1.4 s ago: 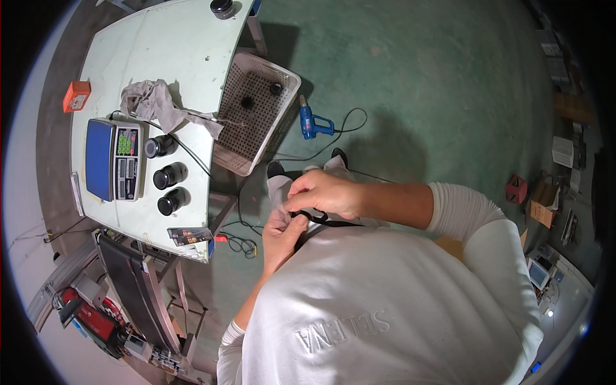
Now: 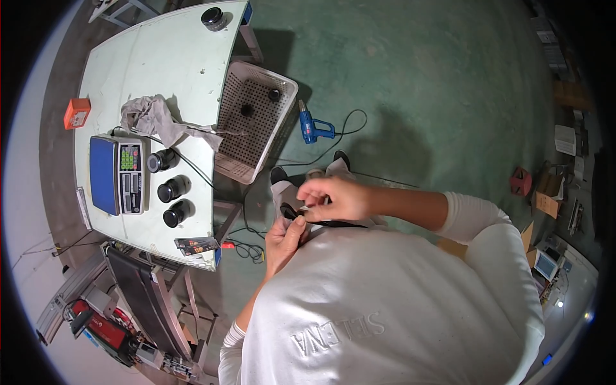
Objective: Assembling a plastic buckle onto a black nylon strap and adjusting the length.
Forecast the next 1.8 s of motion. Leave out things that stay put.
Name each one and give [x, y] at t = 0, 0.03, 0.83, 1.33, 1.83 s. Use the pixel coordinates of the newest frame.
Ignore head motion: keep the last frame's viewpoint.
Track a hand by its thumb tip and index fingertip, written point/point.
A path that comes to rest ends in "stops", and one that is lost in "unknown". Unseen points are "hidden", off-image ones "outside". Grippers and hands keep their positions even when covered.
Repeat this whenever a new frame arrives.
right hand: [307, 216]/[303, 204] [315, 219]/[309, 204] [331, 227]/[335, 220] [320, 226]/[320, 214] [313, 224]/[305, 212]

